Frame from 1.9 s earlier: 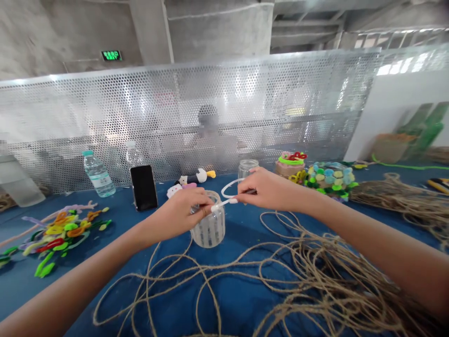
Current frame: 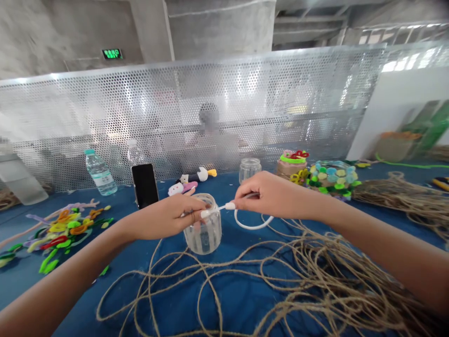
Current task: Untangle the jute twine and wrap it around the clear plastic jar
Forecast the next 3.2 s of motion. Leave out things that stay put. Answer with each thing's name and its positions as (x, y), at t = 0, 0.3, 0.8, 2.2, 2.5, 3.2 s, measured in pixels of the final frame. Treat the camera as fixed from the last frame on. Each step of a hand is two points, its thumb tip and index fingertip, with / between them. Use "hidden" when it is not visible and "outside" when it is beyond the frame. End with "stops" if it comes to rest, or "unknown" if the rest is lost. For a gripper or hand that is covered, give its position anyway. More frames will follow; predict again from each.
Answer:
clear jar with tape stripes: (203, 227) (203, 227) (203, 227) (199, 228) (198, 228) (192, 230)
thin white tape roll: (253, 214) (248, 203) (238, 209) (244, 181) (237, 200) (237, 219)
left hand: (207, 215)/(206, 229) (208, 216)/(202, 231) (212, 212)/(201, 230) (207, 213)/(201, 231) (200, 206)/(207, 217) (183, 223)/(185, 229)
right hand: (235, 202)/(244, 212) (236, 210)/(225, 217) (223, 212)/(217, 213) (238, 181)/(236, 179) (238, 195)/(222, 172) (226, 213)/(221, 198)

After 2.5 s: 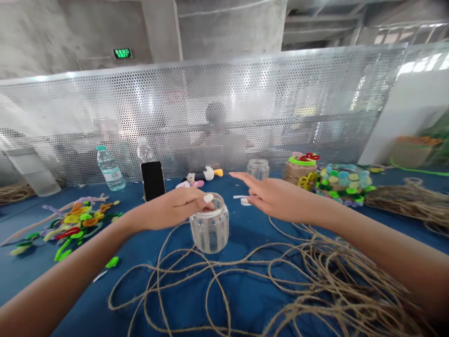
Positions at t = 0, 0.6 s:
thin white tape roll: (247, 199) (246, 218)
left hand: (212, 204)/(217, 215) (195, 219)/(197, 226)
right hand: (248, 195)/(232, 171) (234, 212)/(229, 197)

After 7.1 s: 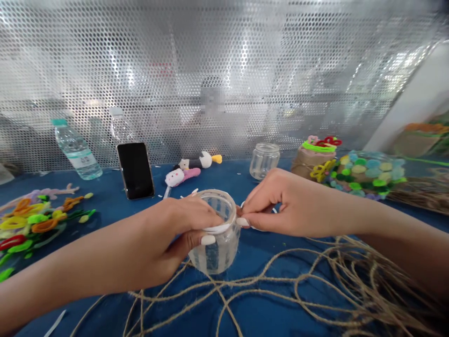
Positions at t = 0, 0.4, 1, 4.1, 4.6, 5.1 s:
clear jar with tape stripes: (214, 236) (216, 237) (212, 237) (217, 243) (222, 214) (223, 223)
right hand: (252, 217)/(281, 231) (252, 216)/(267, 232) (248, 233)/(245, 237) (229, 279)/(207, 213) (223, 226)/(212, 196) (238, 250)/(215, 205)

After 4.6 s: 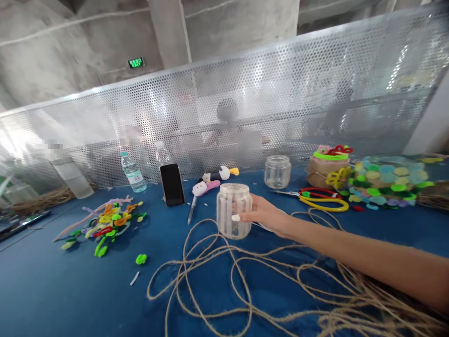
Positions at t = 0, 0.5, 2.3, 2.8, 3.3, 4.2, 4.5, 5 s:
tangled jute twine: (340, 298) (340, 298) (387, 275) outside outside outside outside (446, 255)
right hand: (234, 219)/(228, 200) (245, 235)/(230, 207) unknown

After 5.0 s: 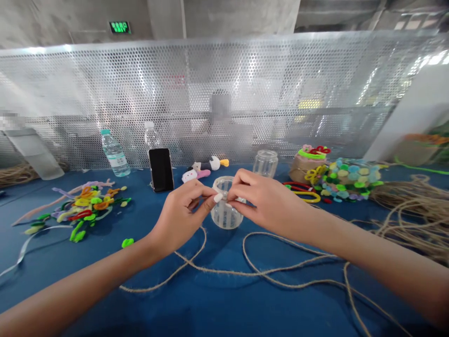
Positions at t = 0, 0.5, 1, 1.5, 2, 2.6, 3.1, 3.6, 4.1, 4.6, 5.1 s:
clear jar with tape stripes: (227, 205) (228, 205) (227, 205) (227, 206) (230, 207) (230, 209) (230, 209) (231, 211) (230, 212) (234, 214) (232, 216)
tangled jute twine: (400, 229) (399, 229) (395, 227) (390, 226) (391, 223) (388, 225) (390, 228) (389, 227) (388, 227) (381, 218) (339, 208)
left hand: (220, 197)/(220, 202) (212, 191)/(215, 195) (211, 190)/(215, 192) (212, 192)/(215, 194) (215, 197)/(218, 198) (214, 199)/(215, 201) (214, 199)/(216, 201) (214, 200)/(216, 203) (213, 200)/(215, 201) (216, 203)/(218, 206) (216, 204)/(220, 206)
right hand: (232, 202)/(231, 204) (236, 186)/(226, 188) (227, 191)/(231, 202) (228, 192)/(226, 197) (235, 194)/(232, 203) (238, 194)/(235, 203) (229, 197)/(226, 203) (239, 200)/(232, 207) (228, 198)/(225, 204) (245, 200)/(243, 207) (237, 202)/(234, 209)

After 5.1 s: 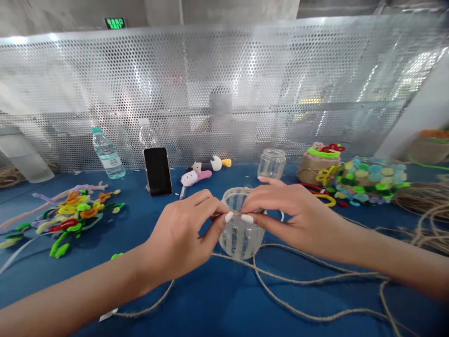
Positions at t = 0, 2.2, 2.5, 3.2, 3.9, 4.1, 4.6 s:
clear jar with tape stripes: (241, 227) (241, 216) (242, 215) (243, 214) (240, 213) stops
tangled jute twine: (417, 234) (239, 239) (246, 238) (257, 240) (268, 234) (270, 232) (271, 232)
left hand: (223, 216)/(227, 219) (225, 214)/(222, 225) (224, 216)/(220, 227) (224, 216)/(221, 226) (224, 218)/(222, 228) (224, 218)/(224, 226) (224, 216)/(224, 225)
right hand: (249, 214)/(245, 223) (247, 217)/(238, 222) (256, 212)/(247, 220) (258, 212)/(246, 221) (253, 210)/(249, 219) (250, 209)/(245, 211) (246, 205)/(244, 215)

